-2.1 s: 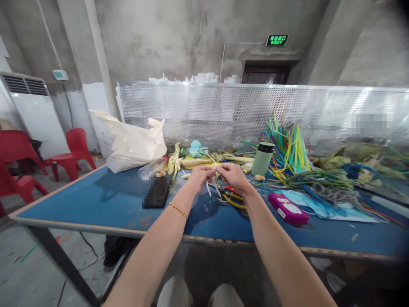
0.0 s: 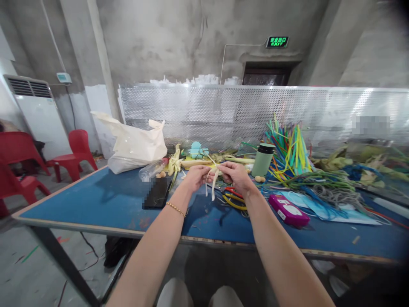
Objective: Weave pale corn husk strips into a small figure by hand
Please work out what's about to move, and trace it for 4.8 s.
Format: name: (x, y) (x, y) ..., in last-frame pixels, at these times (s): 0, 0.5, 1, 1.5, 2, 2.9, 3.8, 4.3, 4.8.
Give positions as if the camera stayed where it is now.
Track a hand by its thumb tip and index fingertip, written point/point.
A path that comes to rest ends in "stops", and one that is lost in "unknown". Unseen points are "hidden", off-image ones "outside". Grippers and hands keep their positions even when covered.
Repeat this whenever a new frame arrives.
left hand: (215, 168)/(213, 170) (221, 174)/(217, 176) (218, 169)/(216, 170) (216, 166)/(213, 166) (214, 166)/(209, 164) (213, 165)/(208, 163) (217, 168)/(214, 168) (217, 167)/(215, 166) (219, 167)/(218, 166)
right hand: (216, 166)/(219, 171) (216, 170)/(218, 172) (225, 164)/(227, 168) (221, 162)/(220, 166) (210, 169)/(213, 173) (209, 171)/(206, 170) (221, 160)/(221, 164) (217, 160)/(222, 165) (214, 160)/(219, 167)

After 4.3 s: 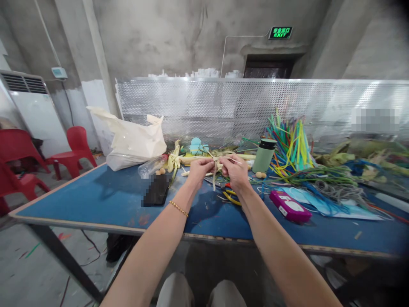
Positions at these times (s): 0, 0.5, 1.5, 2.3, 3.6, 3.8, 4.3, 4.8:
pale woven corn husk strips: (215, 164) (215, 164) (211, 163) (208, 165) (204, 168) (203, 169) (206, 166) (215, 165)
left hand: (219, 163)/(216, 162) (220, 163)/(219, 162) (216, 160)/(213, 163) (210, 158)/(206, 159) (205, 159)/(201, 161) (205, 159)/(202, 161) (205, 159)/(202, 162) (217, 165)/(212, 167)
right hand: (218, 156)/(223, 161) (215, 156)/(220, 163) (214, 158)/(218, 164) (207, 167)/(211, 168) (206, 167)/(202, 164) (206, 170)/(201, 164) (207, 162)/(208, 164) (216, 158)/(218, 161)

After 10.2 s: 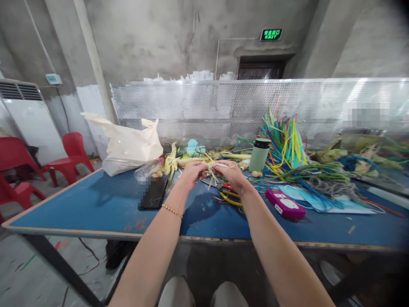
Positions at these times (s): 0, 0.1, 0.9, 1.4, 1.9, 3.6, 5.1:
pale woven corn husk strips: (210, 169) (210, 168) (209, 169) (211, 171) (210, 173) (204, 171) (202, 171)
left hand: (210, 167)/(206, 169) (210, 167)/(206, 169) (206, 167)/(201, 167) (211, 171)/(207, 172) (210, 175)/(206, 176) (206, 173)/(200, 173) (200, 167)/(195, 167)
right hand: (211, 167)/(211, 169) (211, 167)/(212, 171) (210, 166)/(219, 175) (208, 167)/(208, 172) (212, 172)/(213, 175) (209, 169)/(206, 171) (206, 171)/(207, 170)

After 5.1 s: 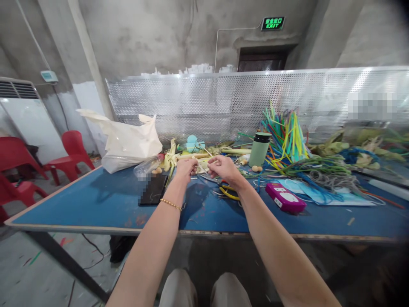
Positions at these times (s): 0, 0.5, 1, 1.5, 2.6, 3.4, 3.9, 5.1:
pale woven corn husk strips: (202, 166) (204, 165) (207, 164) stops
left hand: (199, 162)/(195, 162) (202, 164)/(198, 165) (205, 166)/(202, 167) (209, 167)/(207, 170) (213, 169)/(207, 171) (212, 171)/(207, 171) (206, 170)/(203, 171) (206, 172)/(200, 171)
right hand: (205, 166)/(207, 166) (207, 168)/(204, 165) (208, 163)/(211, 169) (209, 161)/(213, 165) (210, 163)/(213, 164) (209, 162)/(213, 165) (213, 168)/(219, 173) (216, 159)/(216, 160)

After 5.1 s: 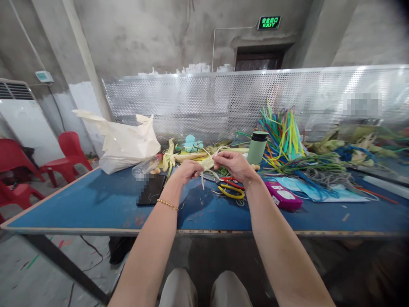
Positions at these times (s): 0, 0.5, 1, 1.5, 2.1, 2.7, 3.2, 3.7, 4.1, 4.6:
left hand: (204, 171)/(198, 170) (204, 173)/(199, 171) (204, 170)/(199, 168) (205, 171)/(199, 169) (205, 171)/(199, 171) (204, 172)/(200, 171) (206, 174)/(201, 174) (206, 172)/(201, 169) (205, 175)/(202, 172) (208, 178)/(204, 177)
right hand: (213, 158)/(214, 160) (210, 157)/(212, 159) (209, 171)/(205, 172) (210, 161)/(210, 161) (212, 165)/(212, 168) (207, 165)/(206, 166) (210, 170)/(205, 167) (210, 165)/(210, 166) (208, 168)/(206, 169) (204, 169)/(204, 171)

